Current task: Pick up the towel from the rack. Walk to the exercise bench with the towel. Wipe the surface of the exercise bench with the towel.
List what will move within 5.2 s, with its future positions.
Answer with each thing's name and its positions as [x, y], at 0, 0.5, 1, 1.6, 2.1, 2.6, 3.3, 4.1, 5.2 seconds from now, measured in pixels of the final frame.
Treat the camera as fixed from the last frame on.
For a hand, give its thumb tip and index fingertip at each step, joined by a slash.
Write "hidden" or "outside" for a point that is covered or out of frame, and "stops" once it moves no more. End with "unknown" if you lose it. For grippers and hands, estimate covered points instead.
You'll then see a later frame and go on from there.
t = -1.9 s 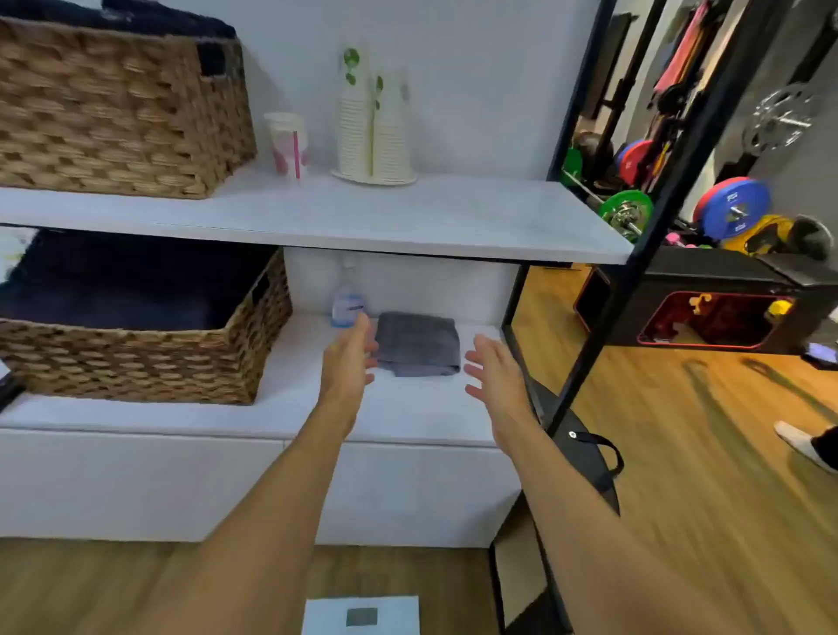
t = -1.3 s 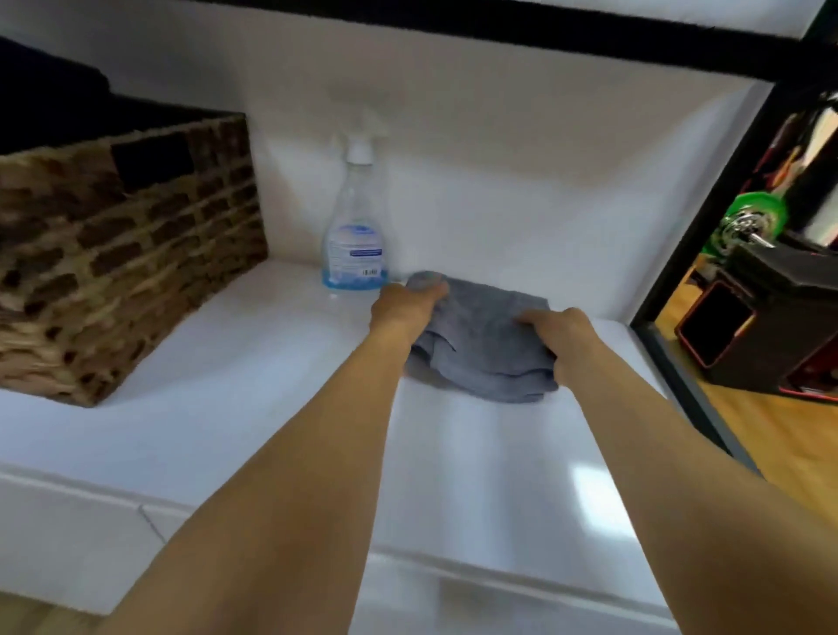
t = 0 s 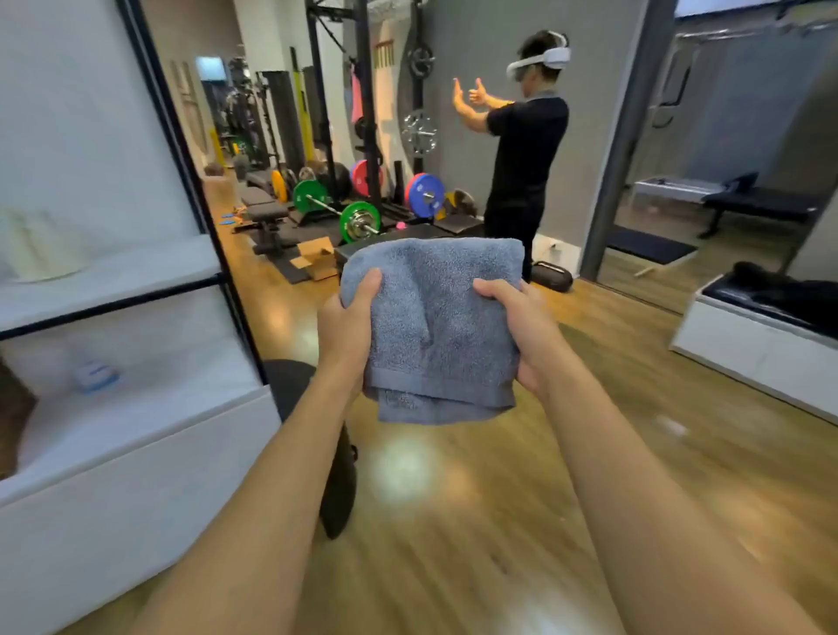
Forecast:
gray towel: [437, 327] [716, 230] [735, 187] [716, 161] [710, 157] [726, 155] [757, 144] [763, 150] [727, 194]
left hand: [378, 271]/[380, 286] [678, 182]/[679, 194] [714, 159]/[715, 164] [704, 143]/[703, 148] [700, 143]/[701, 148] [719, 143]/[720, 148] [750, 134]/[750, 137] [756, 143]/[755, 147] [715, 188]/[716, 190]
right hand: [472, 287]/[470, 281] [766, 197]/[760, 196] [766, 169]/[764, 169] [738, 149]/[738, 149] [726, 147]/[724, 148] [740, 147]/[740, 148] [769, 136]/[768, 137] [769, 144]/[768, 147] [723, 191]/[726, 191]

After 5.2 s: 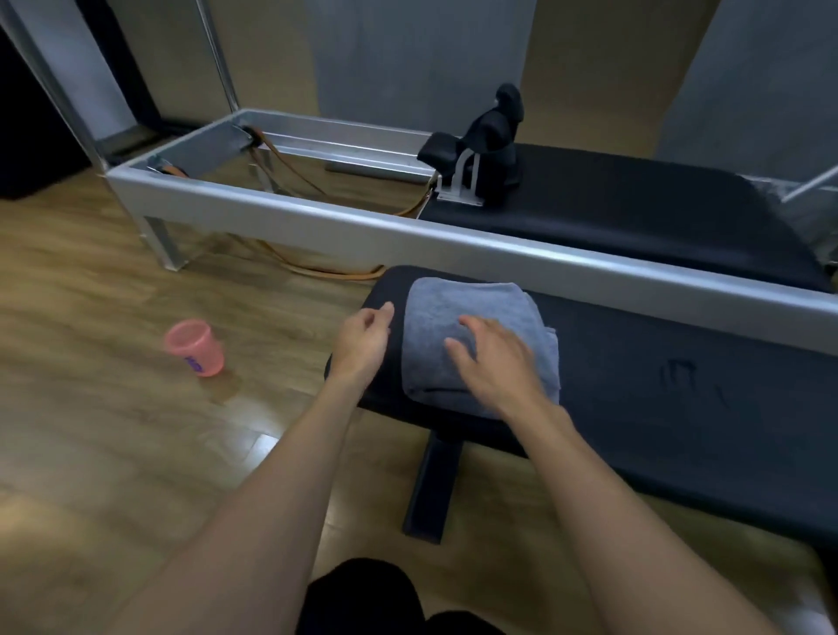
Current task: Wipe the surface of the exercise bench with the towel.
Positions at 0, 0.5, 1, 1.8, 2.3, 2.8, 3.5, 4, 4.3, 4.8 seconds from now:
gray towel: [477, 344] [481, 345] [481, 342] [458, 366] [438, 284] [425, 357] [490, 363] [520, 324] [524, 309] [575, 406]
left hand: [389, 303]/[396, 321] [423, 286]/[421, 288] [430, 282]/[423, 285] [382, 276]/[381, 281] [350, 253]/[376, 277] [366, 250]/[376, 265] [420, 263]/[419, 273] [446, 264]/[443, 283] [454, 268]/[446, 281] [519, 290]/[509, 293]
right hand: [446, 336]/[460, 316] [423, 330]/[450, 302] [428, 332]/[454, 302] [412, 335]/[431, 328] [398, 262]/[411, 259] [380, 335]/[393, 327] [447, 334]/[462, 329] [480, 294]/[494, 293] [489, 281]/[504, 277] [532, 365]/[549, 359]

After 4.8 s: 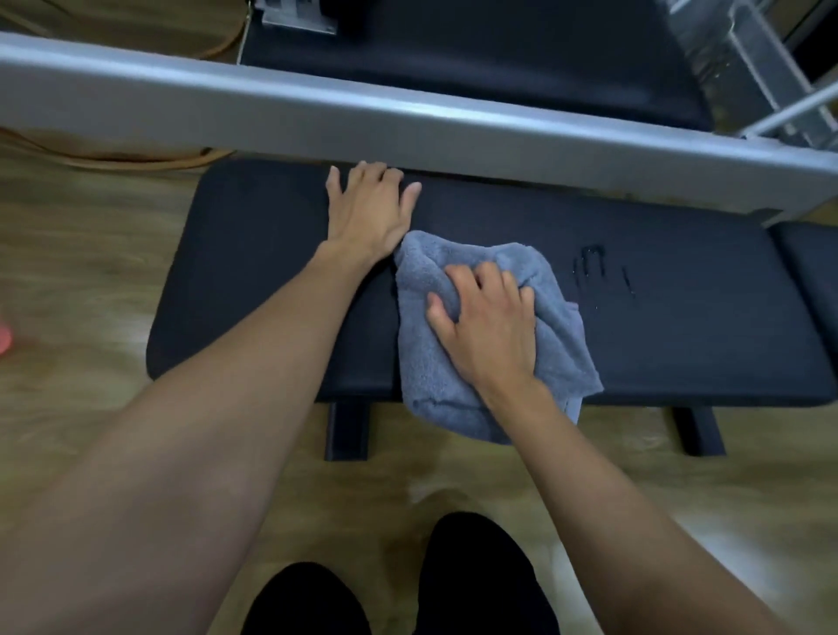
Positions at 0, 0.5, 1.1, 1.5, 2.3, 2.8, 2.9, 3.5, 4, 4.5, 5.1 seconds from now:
gray towel: [492, 335] [495, 222] [569, 296] [573, 237] [614, 227] [686, 335] [707, 360] [669, 225] [792, 368] [740, 234] outside
left hand: [408, 183]/[394, 184] [408, 151]/[398, 179] [497, 159]/[482, 196] [497, 173]/[479, 194] [532, 179]/[506, 203] [594, 198]/[565, 204] [623, 208]/[594, 210] [607, 188]/[578, 207] [683, 217]/[656, 213] [702, 195]/[668, 219] outside/[793, 229]
right hand: [438, 295]/[456, 279] [450, 181]/[465, 180] [523, 248]/[532, 248] [536, 196]/[543, 200] [580, 179]/[585, 180] [645, 294]/[645, 290] [666, 316]/[664, 312] [641, 171]/[643, 175] [752, 330]/[752, 325] [717, 181]/[714, 183] outside

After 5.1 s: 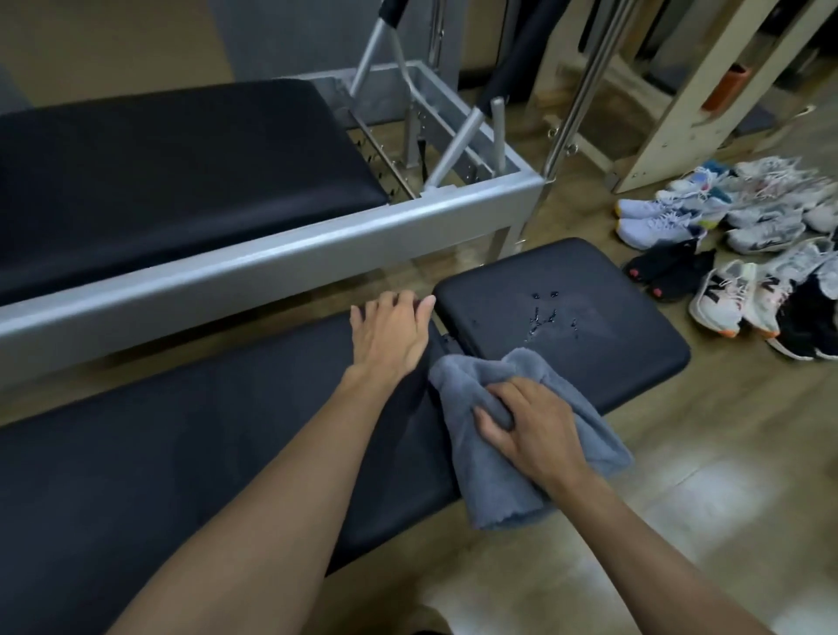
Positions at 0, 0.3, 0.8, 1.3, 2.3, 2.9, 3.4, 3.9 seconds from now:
gray towel: [524, 435] [544, 317] [529, 329] [513, 311] [542, 290] [589, 314] [617, 324] [610, 295]
left hand: [426, 298]/[414, 307] [442, 283]/[430, 291] [450, 262]/[442, 287] [442, 266]/[414, 259] [454, 264]/[446, 289] [501, 244]/[501, 264] [523, 250]/[508, 256] [513, 241]/[495, 269]
right hand: [483, 403]/[493, 402] [501, 297]/[507, 283] [473, 322]/[487, 304] [460, 311]/[462, 292] [497, 279]/[499, 270] [543, 292]/[547, 286] [576, 306]/[578, 297] [572, 267]/[575, 267]

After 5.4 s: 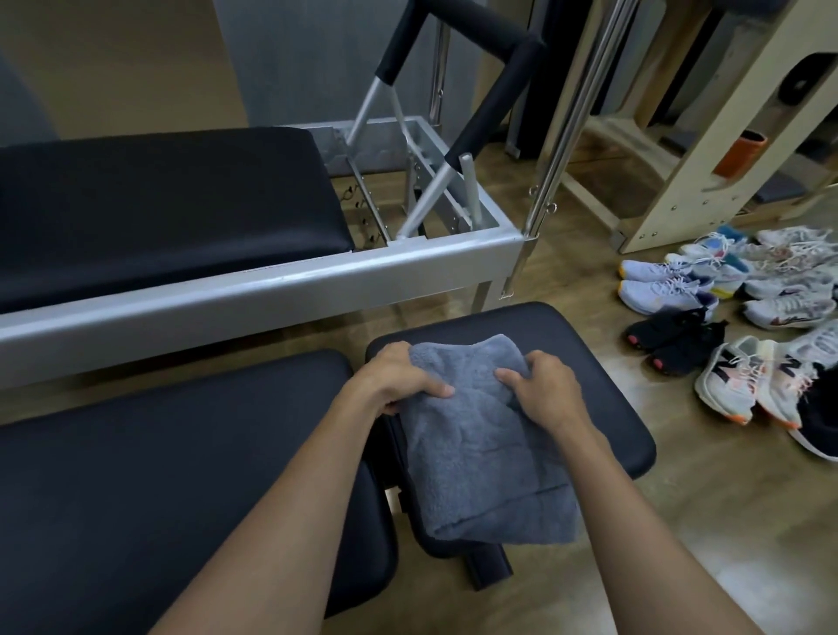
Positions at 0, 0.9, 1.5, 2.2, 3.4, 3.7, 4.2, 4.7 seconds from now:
gray towel: [484, 443] [483, 395] [484, 397] [483, 396] [455, 415] [484, 477] [474, 354] [555, 436]
left hand: [455, 391]/[430, 366] [436, 460]/[451, 455] [447, 346]/[417, 319] [404, 344]/[428, 345] [363, 334]/[367, 342] [372, 333]/[368, 369] [378, 330]/[374, 350] [430, 301]/[426, 333]
right hand: [500, 367]/[521, 380] [621, 383]/[577, 360] [515, 351]/[507, 327] [438, 363]/[448, 339] [392, 415]/[403, 395] [430, 472]/[436, 445] [421, 340]/[433, 325] [497, 419]/[505, 399]

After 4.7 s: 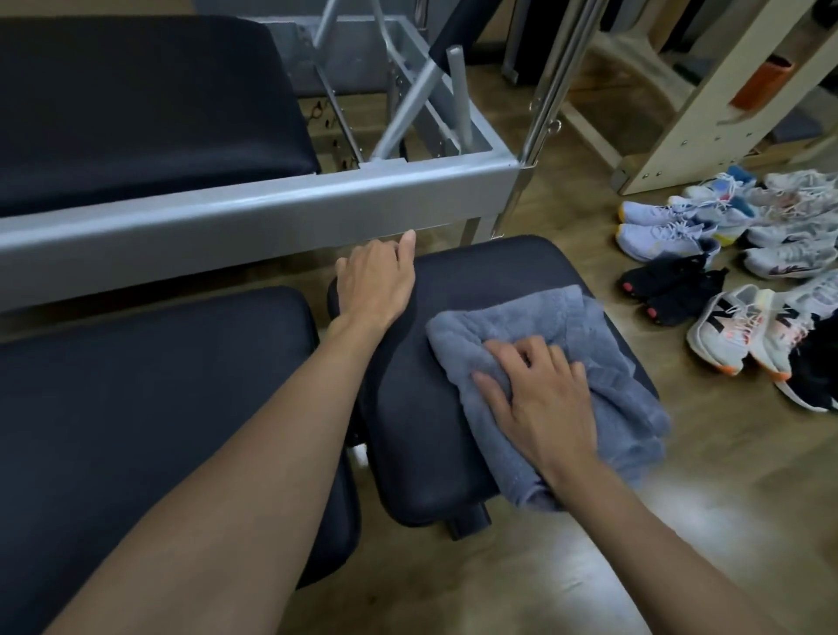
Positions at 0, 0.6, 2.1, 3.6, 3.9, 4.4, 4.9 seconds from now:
gray towel: [550, 390] [567, 340] [317, 427] [207, 557] [151, 398] [101, 394] outside
left hand: [406, 227]/[402, 269] [421, 243]/[409, 275] [145, 273]/[174, 303] outside/[5, 417] outside outside outside
right hand: [482, 370]/[493, 346] [503, 322]/[516, 307] [229, 389]/[263, 374] [95, 560]/[148, 515] [30, 397]/[78, 367] outside/[43, 373] outside

